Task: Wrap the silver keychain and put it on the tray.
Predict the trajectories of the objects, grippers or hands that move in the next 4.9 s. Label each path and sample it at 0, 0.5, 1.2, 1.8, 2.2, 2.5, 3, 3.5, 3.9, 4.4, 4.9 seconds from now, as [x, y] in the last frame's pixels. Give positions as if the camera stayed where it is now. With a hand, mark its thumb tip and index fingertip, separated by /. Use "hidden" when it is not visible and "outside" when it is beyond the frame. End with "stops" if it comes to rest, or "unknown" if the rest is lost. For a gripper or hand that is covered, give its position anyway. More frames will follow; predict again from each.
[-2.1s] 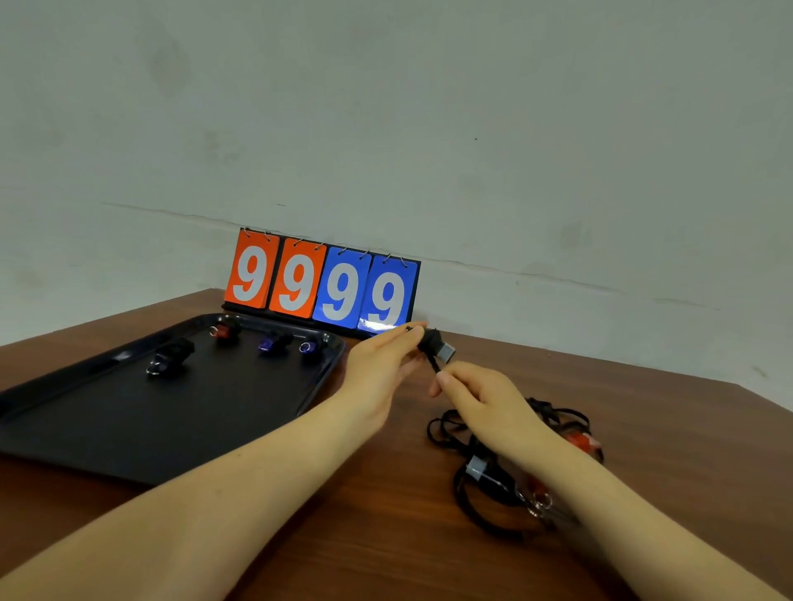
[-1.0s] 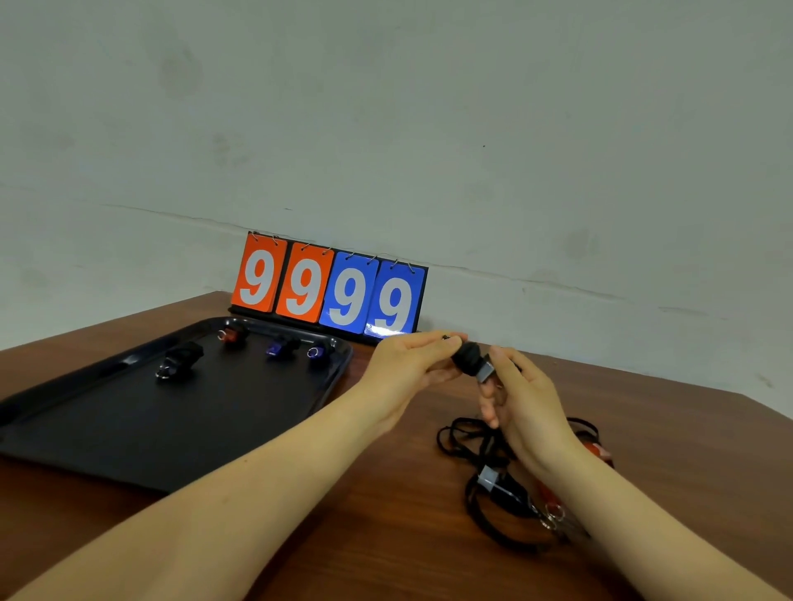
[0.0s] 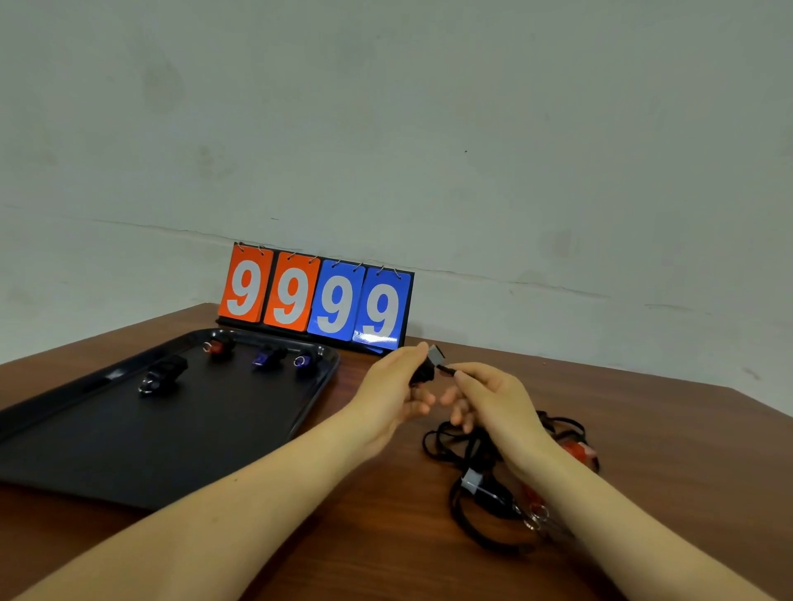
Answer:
black keychain whistle with silver tip and cord: [428, 366] [421, 360] [437, 389] [437, 390] [429, 384] [431, 383] [428, 377] [428, 376] [422, 370] [433, 376] [422, 372]
left hand: [429, 345]/[440, 355] [417, 340]/[426, 356] [430, 360]/[444, 380] [433, 362]/[444, 380] [433, 358]/[440, 373] [432, 359]/[439, 377] [442, 350]/[443, 380] [429, 361]/[438, 379] [422, 353]/[432, 359] [435, 362]/[443, 366] [429, 348]/[437, 360]
right hand: [456, 371]/[438, 365] [442, 388]/[438, 383] [455, 373]/[450, 371] [448, 375]/[441, 376] [440, 378]/[431, 390] [442, 389]/[431, 389] [448, 383]/[437, 388] [441, 374]/[433, 384] [443, 379]/[441, 388] [459, 361]/[454, 360] [449, 361]/[445, 367]

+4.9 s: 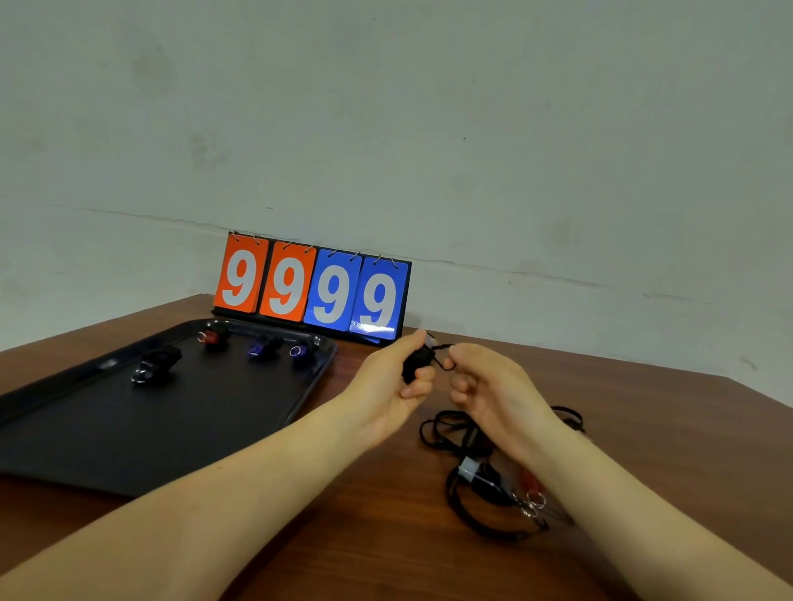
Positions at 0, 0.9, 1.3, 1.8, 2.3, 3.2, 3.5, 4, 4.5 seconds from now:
black keychain whistle with silver tip and cord: [419, 361] [437, 370] [434, 378] [429, 376] [419, 370] [441, 355] [443, 360] [444, 352] [240, 363]
left hand: [426, 337]/[434, 348] [432, 358]/[439, 365] [423, 359]/[440, 368] [437, 353]/[441, 365] [423, 355]/[429, 361] [438, 347]/[457, 344] [435, 351]/[443, 343] [368, 301]/[377, 299] [17, 356]/[46, 369]
right hand: [446, 350]/[442, 356] [452, 356]/[446, 357] [445, 365]/[432, 368] [443, 363]/[429, 368] [441, 370]/[435, 363] [455, 351]/[447, 333] [444, 356]/[446, 334] [445, 341]/[435, 326] [227, 341]/[237, 343]

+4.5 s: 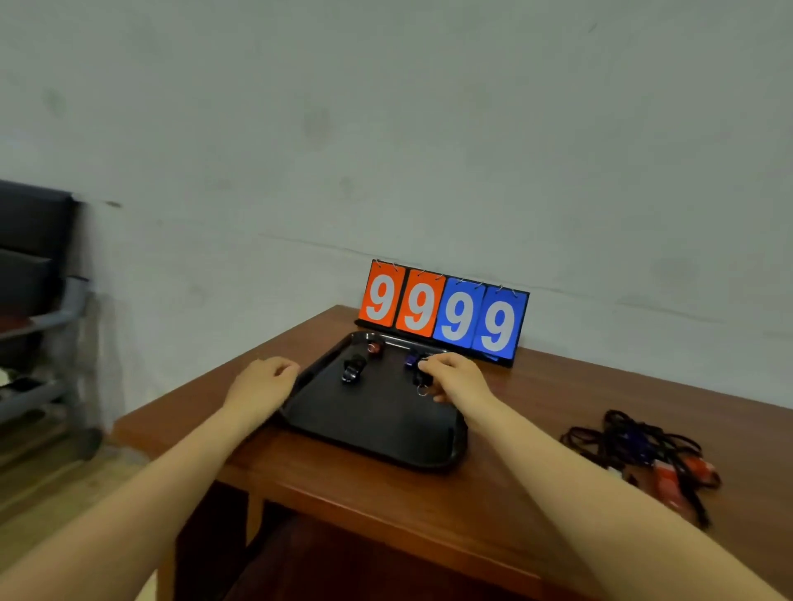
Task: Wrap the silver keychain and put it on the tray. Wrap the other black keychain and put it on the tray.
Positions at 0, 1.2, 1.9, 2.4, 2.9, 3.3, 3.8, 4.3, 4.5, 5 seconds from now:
black keychain whistle with silver tip and cord: [424, 375] [403, 378] stops
black keychain whistle with grey tip and cord: [622, 478] hidden [632, 479] [552, 367] [537, 357] [523, 361] [494, 363] [589, 408] [581, 399] [547, 365]
left hand: [294, 360]/[303, 369] [370, 361]/[375, 356] [647, 488]/[644, 465] [567, 365]/[562, 369] [545, 354]/[548, 356] [524, 356]/[521, 357] [487, 353]/[492, 356] [608, 379]/[625, 403] [594, 372]/[602, 395] [551, 345]/[560, 358]
right hand: [419, 359]/[421, 360] [558, 394]/[539, 391] [694, 439]/[670, 431] [582, 386]/[567, 391] [555, 426]/[553, 440] [597, 379]/[584, 391] [712, 355]/[696, 364] [629, 374]/[621, 396] [628, 377]/[617, 398] [620, 392]/[611, 398]

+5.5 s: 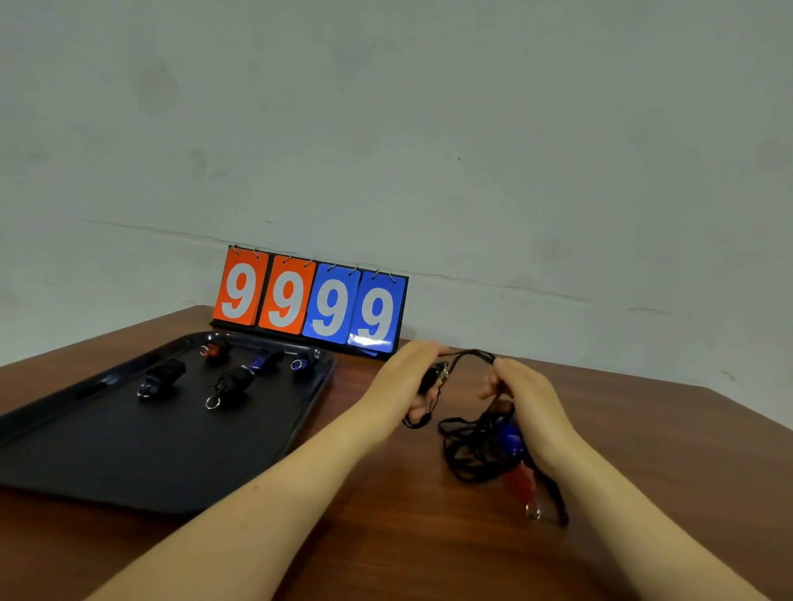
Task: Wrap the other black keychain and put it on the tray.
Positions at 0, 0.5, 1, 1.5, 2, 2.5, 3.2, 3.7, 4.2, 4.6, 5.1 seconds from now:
black keychain whistle with grey tip and cord: [429, 378] [435, 352] [425, 384] [438, 384] [417, 366] [438, 378] [464, 375] [447, 370] [460, 390] [470, 369] [443, 367]
left hand: [441, 347]/[452, 354] [436, 333]/[455, 337] [445, 379]/[445, 387] [446, 372]/[452, 367] [411, 356]/[409, 350] [442, 372]/[437, 362] [455, 369]/[463, 359] [439, 362]/[437, 353] [456, 381]/[459, 365] [458, 365]/[466, 352] [436, 359]/[432, 346]
right hand: [498, 360]/[487, 385] [428, 400]/[421, 393] [525, 353]/[521, 370] [530, 354]/[521, 363] [424, 416]/[413, 414] [457, 378]/[440, 387] [476, 368]/[462, 381] [442, 397]/[421, 397] [480, 364]/[470, 382] [471, 370]/[468, 400] [445, 393]/[442, 419]

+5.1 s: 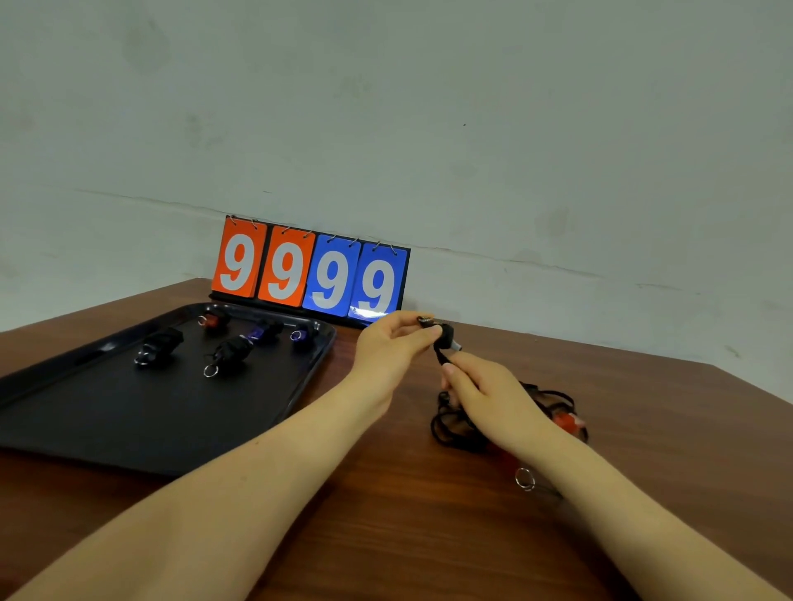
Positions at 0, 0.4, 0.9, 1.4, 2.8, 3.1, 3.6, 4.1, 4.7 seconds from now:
black keychain whistle with grey tip and cord: [444, 337] [452, 347] [480, 335] [444, 340] [442, 336] [435, 343] [473, 334] [448, 329] [447, 338]
left hand: [437, 329]/[433, 316] [447, 338]/[449, 323] [466, 331]/[473, 319] [442, 326]/[439, 313] [435, 322]/[433, 307] [432, 327]/[432, 314] [460, 327]/[471, 320] [444, 324]/[450, 322] [440, 314]/[441, 331]
right hand: [445, 362]/[442, 388] [489, 327]/[473, 351] [486, 334]/[481, 362] [440, 359]/[444, 386] [444, 359]/[444, 374] [467, 335]/[462, 353] [492, 327]/[476, 344] [470, 340]/[462, 350] [460, 342]/[464, 339]

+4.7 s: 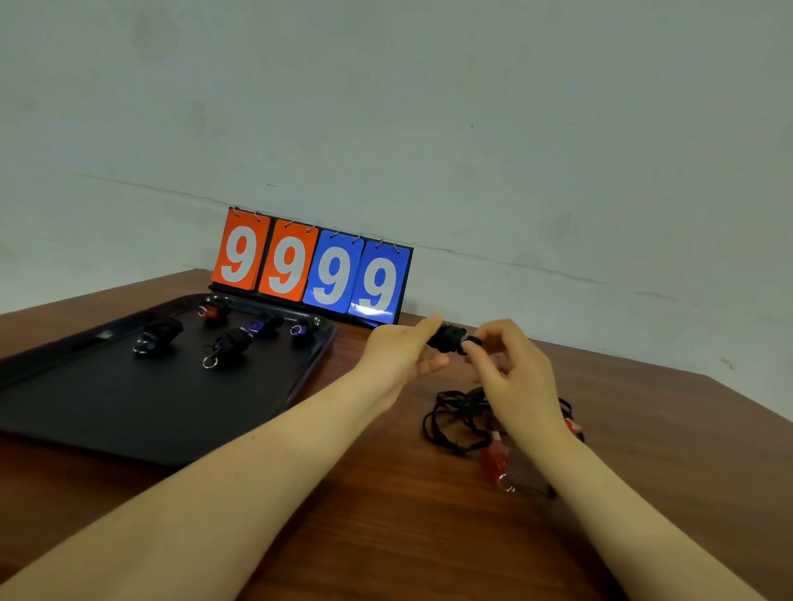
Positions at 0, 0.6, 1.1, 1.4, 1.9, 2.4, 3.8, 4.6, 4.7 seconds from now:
black keychain whistle with grey tip and cord: [449, 338] [452, 368] [436, 356] [452, 352] [464, 360] [441, 338] [429, 341] [462, 351] [457, 349]
left hand: [443, 314]/[443, 331] [440, 321]/[452, 357] [417, 312]/[436, 346] [453, 332]/[458, 344] [469, 330]/[465, 363] [439, 320]/[458, 344] [428, 320]/[437, 328] [478, 350]/[471, 356] [475, 341]/[473, 346]
right hand: [462, 343]/[466, 340] [458, 350]/[451, 362] [438, 359]/[430, 354] [460, 351]/[445, 366] [479, 335]/[463, 362] [446, 364]/[439, 386] [443, 364]/[431, 374] [480, 340]/[464, 352] [475, 344]/[458, 352]

